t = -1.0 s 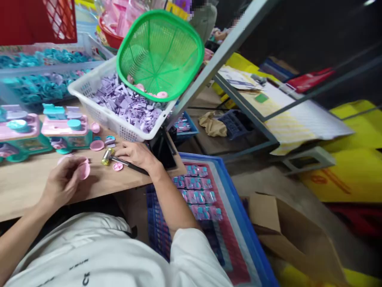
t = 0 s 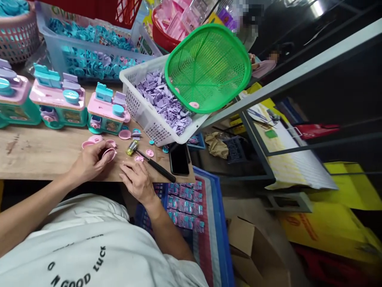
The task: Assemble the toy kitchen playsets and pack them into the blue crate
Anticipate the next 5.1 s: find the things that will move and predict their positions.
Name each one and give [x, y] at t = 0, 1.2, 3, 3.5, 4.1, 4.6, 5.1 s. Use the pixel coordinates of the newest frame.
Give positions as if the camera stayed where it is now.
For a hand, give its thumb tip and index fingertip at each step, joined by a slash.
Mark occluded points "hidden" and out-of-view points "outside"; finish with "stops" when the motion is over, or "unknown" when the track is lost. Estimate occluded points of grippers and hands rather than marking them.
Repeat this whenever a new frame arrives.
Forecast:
pink toy pan: [109, 155] [111, 153] hidden [52, 144] stops
pink toy pan: [110, 144] [110, 144] [110, 144] [110, 144] [112, 148] [113, 152] [113, 152]
pink toy pan: [88, 145] [88, 145] [88, 145] [94, 145] [87, 148] [82, 150] [82, 150]
right hand: [120, 173]/[118, 167] [118, 154]/[121, 152] [161, 149]/[158, 149] [125, 156]/[121, 154] [119, 163]/[116, 161] [122, 155]/[121, 155] [121, 155]/[119, 157]

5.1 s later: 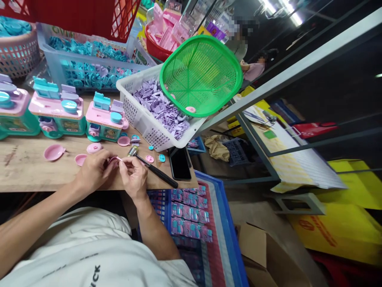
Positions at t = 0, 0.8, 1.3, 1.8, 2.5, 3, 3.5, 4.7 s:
pink toy pan: [113, 160] [113, 164] [102, 152] stops
pink toy pan: [81, 159] [81, 159] [85, 159] [94, 162] [107, 166] [111, 166] [108, 164] [108, 164]
left hand: [116, 160]/[116, 161] [114, 163]/[116, 163] [89, 161]/[88, 156] unknown
right hand: [121, 162]/[120, 165] [120, 162]/[117, 167] [162, 154]/[158, 152] [167, 151]/[164, 149] [171, 153]/[168, 153] [123, 163]/[122, 161] [121, 162]/[120, 162] [117, 158]/[115, 162]

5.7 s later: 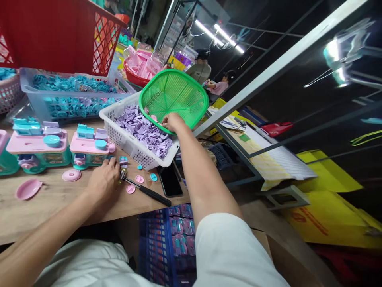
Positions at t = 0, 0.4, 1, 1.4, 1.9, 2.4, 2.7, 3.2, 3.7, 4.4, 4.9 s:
pink toy pan: hidden hidden [68, 187] [81, 190] [83, 196] [81, 196] [80, 197] [64, 188] [82, 151] [85, 149] [87, 148]
small pink toy pan: [112, 164] [112, 163] [96, 188] stops
left hand: [113, 174]/[119, 170] [108, 176]/[112, 170] [69, 180]/[69, 193] [91, 192]/[83, 181] [95, 196]/[85, 194] [87, 193]/[82, 198] [81, 196]/[81, 201] [73, 185]/[70, 190] [70, 150]/[79, 148] [75, 167]/[84, 150] [63, 184]/[79, 172]
right hand: [164, 126]/[162, 125] [175, 103]/[172, 106] [92, 210]/[95, 210] [100, 207]/[101, 208] [89, 191]/[89, 193] [86, 191]/[87, 193] [83, 194]/[84, 196] [71, 199]/[66, 194] [83, 150]/[85, 152] [85, 157]/[84, 156] [84, 190]/[90, 193]

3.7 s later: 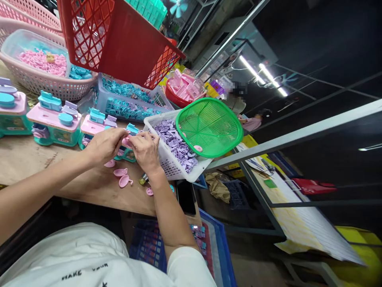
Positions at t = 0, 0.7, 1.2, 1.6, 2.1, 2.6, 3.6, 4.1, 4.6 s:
pink toy pan: [82, 159] [82, 159] [82, 159] [82, 159] [82, 159] [82, 159] [82, 159] [82, 167] [41, 120]
pink toy pan: [120, 172] [120, 172] [120, 172] [109, 151] [92, 118] [95, 128] stops
left hand: [123, 137]/[127, 138] [116, 153]/[126, 141] [114, 162]/[127, 157] [95, 151]/[103, 149] [85, 122]/[90, 121] [82, 129]/[89, 131] [88, 132]/[93, 135] [80, 163]/[79, 166] unknown
right hand: [127, 140]/[127, 143] [129, 147]/[127, 146] [121, 173]/[124, 177] [126, 168]/[127, 173] [89, 123]/[88, 122] [93, 130]/[91, 129] [99, 135]/[92, 133] [90, 168]/[89, 164] [41, 122]/[48, 125]

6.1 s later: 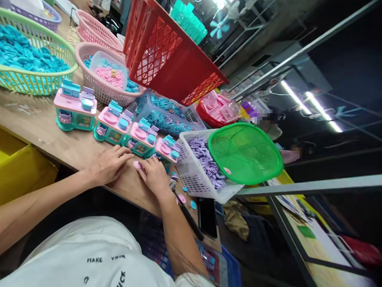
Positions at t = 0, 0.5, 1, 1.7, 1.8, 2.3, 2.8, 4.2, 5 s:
pink toy pan: hidden [136, 165] [138, 161] [106, 128] [85, 112] [61, 103] [61, 97] hidden hidden
left hand: [122, 162]/[133, 157] [133, 160]/[133, 160] [137, 158]/[136, 156] [108, 134]/[105, 125] [85, 115]/[82, 110] [62, 106]/[61, 98] [56, 94]/[54, 98] [66, 102]/[75, 101] [56, 100]/[65, 101]
right hand: [136, 167]/[137, 166] [144, 163]/[140, 157] [169, 173]/[164, 166] [116, 133]/[114, 137] [95, 117]/[93, 120] [71, 102]/[72, 105] [63, 101]/[61, 97] [74, 111]/[77, 113] [64, 120]/[67, 119]

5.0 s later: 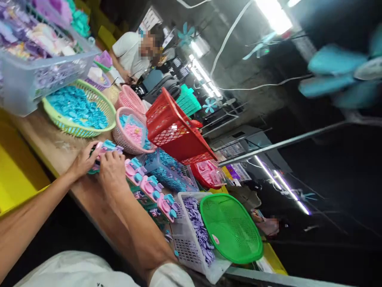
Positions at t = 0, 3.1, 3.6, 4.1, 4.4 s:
clear plastic cover: hidden [244, 207] [221, 230] [229, 237] [236, 243]
right hand: [101, 163]/[101, 159] [242, 202]/[249, 205] [227, 220]/[227, 222] [242, 237]/[238, 235] [243, 246]/[239, 244]

